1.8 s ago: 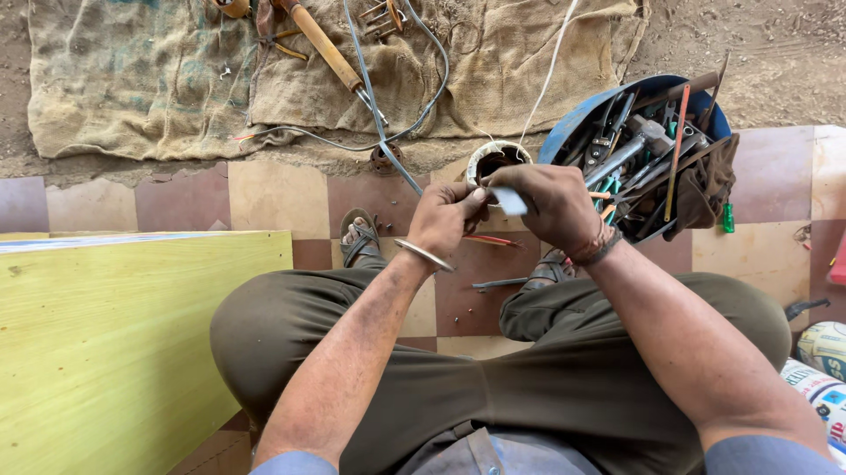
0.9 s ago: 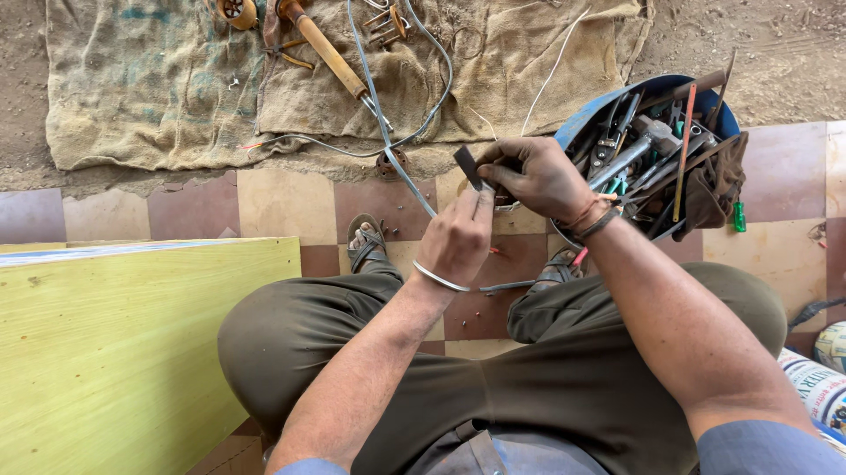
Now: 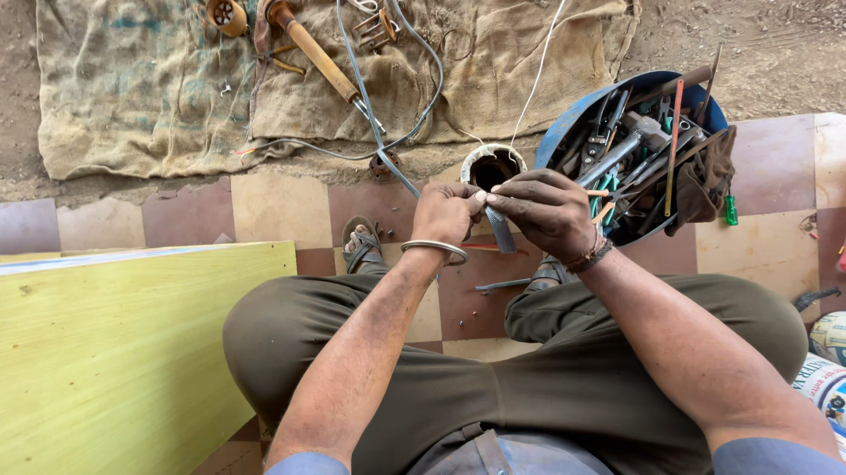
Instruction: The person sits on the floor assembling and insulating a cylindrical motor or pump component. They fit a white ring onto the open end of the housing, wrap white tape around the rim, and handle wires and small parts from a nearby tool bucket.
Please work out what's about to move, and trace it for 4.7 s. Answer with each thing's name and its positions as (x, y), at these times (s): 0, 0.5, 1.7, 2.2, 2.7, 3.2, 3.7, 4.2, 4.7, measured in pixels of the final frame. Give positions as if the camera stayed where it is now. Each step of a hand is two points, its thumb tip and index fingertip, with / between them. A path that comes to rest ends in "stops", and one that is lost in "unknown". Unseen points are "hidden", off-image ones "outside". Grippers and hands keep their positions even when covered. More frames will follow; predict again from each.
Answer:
black rubber tape strip: (501, 231) (527, 184) (494, 220) (518, 240) (519, 189) (498, 157) (499, 188) (499, 221) (509, 237)
left hand: (484, 194)/(489, 202) (483, 194)/(482, 197) (486, 193)/(482, 203) (502, 194)/(497, 211) (493, 204)/(498, 191) (477, 202)/(483, 173) (480, 204)/(479, 187) (495, 190)/(495, 203) (501, 188)/(494, 202)
right hand: (503, 210)/(492, 198) (510, 185)/(508, 176) (507, 209)/(495, 184) (524, 223)/(507, 205) (507, 184)/(496, 169) (487, 173)/(480, 165) (488, 181)/(480, 174) (511, 206)/(500, 185) (524, 220)/(506, 203)

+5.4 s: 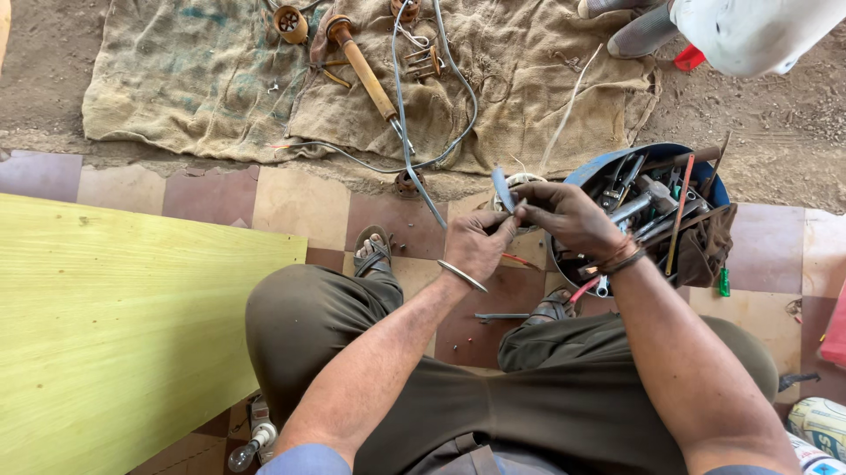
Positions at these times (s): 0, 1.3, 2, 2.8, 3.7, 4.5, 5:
black rubber tape strip: (502, 190) (513, 180) (643, 381) outside hidden hidden hidden
white tape roll: hidden hidden hidden outside hidden (554, 218) (528, 205)
grey electrical cable: (408, 168) (404, 168) (418, 184) (442, 165) (420, 200) (406, 183) (429, 168)
left hand: (515, 218)/(516, 213) (512, 212)/(511, 213) (522, 210)/(524, 225) (508, 222)/(509, 227) (516, 226)/(512, 234) (523, 215)/(523, 214) (516, 231)/(496, 222)
right hand: (518, 211)/(506, 200) (517, 180)/(515, 170) (627, 394)/(628, 375) outside unknown

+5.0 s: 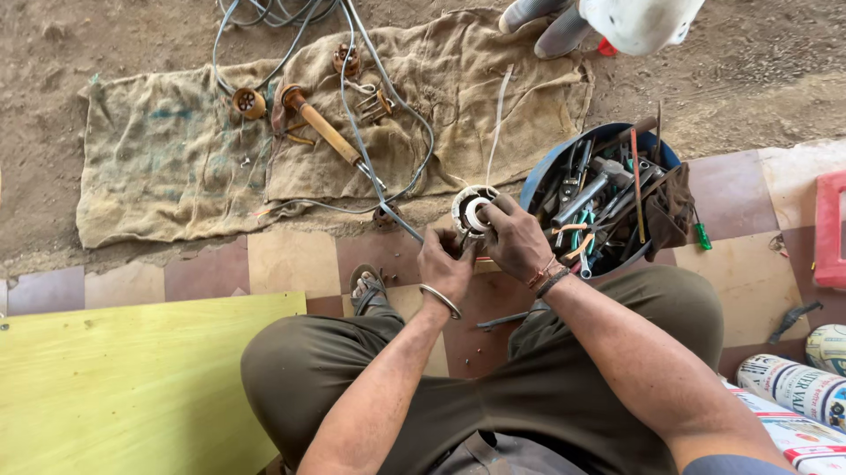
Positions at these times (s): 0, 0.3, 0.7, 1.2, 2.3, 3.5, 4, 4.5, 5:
white tape roll: (478, 214) (478, 210) (477, 207) (485, 206) (460, 250) (442, 228) (450, 250) (468, 259) (437, 224)
grey electrical cable: (382, 203) (382, 206) (385, 209) (378, 204) (370, 205) (365, 207) (364, 206) (370, 203) (374, 205)
left hand: (474, 239)/(455, 236) (475, 260)/(466, 262) (442, 259)/(430, 244) (430, 240)/(430, 237) (445, 250)/(444, 240) (442, 246)/(438, 245) (445, 246)/(442, 240) (453, 262)/(455, 244) (451, 239)/(452, 237)
right hand: (490, 230)/(484, 212) (487, 225)/(481, 209) (490, 224)/(479, 207) (482, 230)/(487, 215) (463, 258)/(458, 270) (453, 237)/(445, 224) (466, 238)/(449, 230) (467, 243)/(456, 233) (461, 239)/(453, 227)

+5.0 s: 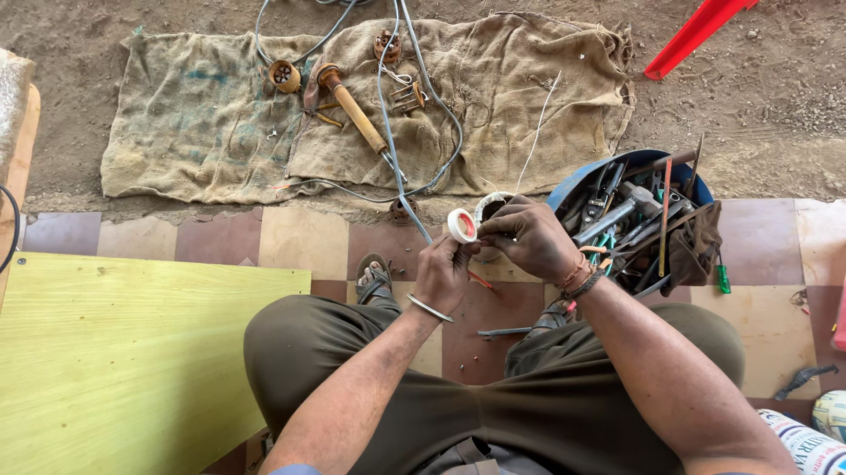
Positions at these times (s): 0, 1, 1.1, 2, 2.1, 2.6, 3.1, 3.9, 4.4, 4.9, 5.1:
white tape roll: (461, 226) (456, 218) (454, 221) (478, 263) (479, 258) (469, 228) (445, 226) (458, 231) (478, 256) (453, 224) (461, 231)
left hand: (475, 243)/(475, 241) (467, 227)/(464, 230) (466, 224)/(462, 234) (468, 260)/(467, 245) (471, 257)/(469, 246) (471, 250)/(470, 239) (463, 227)/(447, 234) (472, 245)/(466, 248) (465, 233)/(463, 244) (470, 233)/(467, 252) (466, 224)/(455, 239)

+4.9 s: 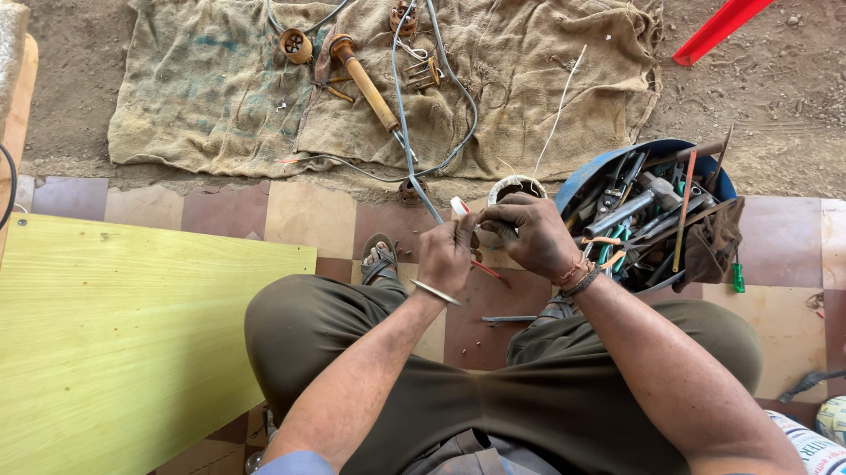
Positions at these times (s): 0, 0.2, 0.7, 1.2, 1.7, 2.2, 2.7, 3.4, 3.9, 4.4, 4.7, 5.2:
white tape roll: (460, 208) (468, 216) (491, 237) (486, 203) (492, 236) (491, 231) (480, 197) (492, 235) (492, 224) (483, 200) (482, 196) (482, 218)
left hand: (477, 219)/(473, 239) (473, 210)/(461, 224) (474, 225)/(477, 224) (482, 228)/(484, 227) (476, 235)/(480, 217) (478, 228)/(482, 227) (469, 227)/(474, 221) (480, 230)/(478, 218) (476, 226)/(477, 226) (477, 230)/(476, 225) (476, 230)/(476, 224) (474, 235)/(479, 207)
right hand: (488, 226)/(483, 214) (484, 230)/(480, 218) (497, 223)/(494, 211) (493, 226)/(491, 212) (492, 209)/(498, 217) (497, 240)/(483, 226) (484, 218)/(485, 208) (495, 210)/(501, 211) (491, 244)/(484, 221) (488, 217)/(489, 208) (486, 213)/(486, 202) (484, 212)/(493, 221)

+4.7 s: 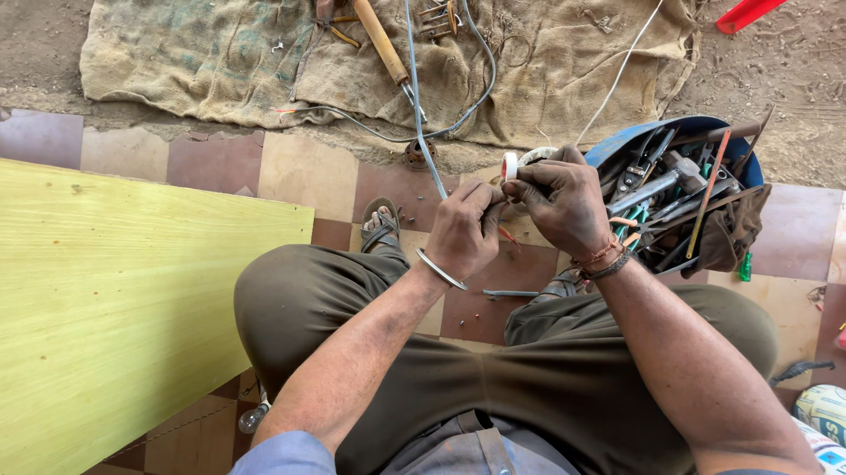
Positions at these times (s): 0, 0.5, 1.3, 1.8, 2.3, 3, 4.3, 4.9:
white tape roll: (509, 168) (508, 194) (513, 208) (506, 174) (508, 199) (519, 221) (513, 217) (518, 200)
left hand: (500, 206)/(500, 200) (496, 212)/(506, 181) (493, 208)/(497, 204) (497, 207)/(495, 200) (498, 214)/(506, 187) (496, 205)/(496, 205) (496, 215)/(500, 199) (496, 211)/(499, 209)
right hand: (512, 188)/(513, 175) (508, 186)/(516, 196) (519, 218)/(506, 204) (513, 199)/(515, 186) (511, 197)/(511, 205) (524, 246)/(508, 219) (525, 192)/(525, 189) (515, 232)/(509, 194)

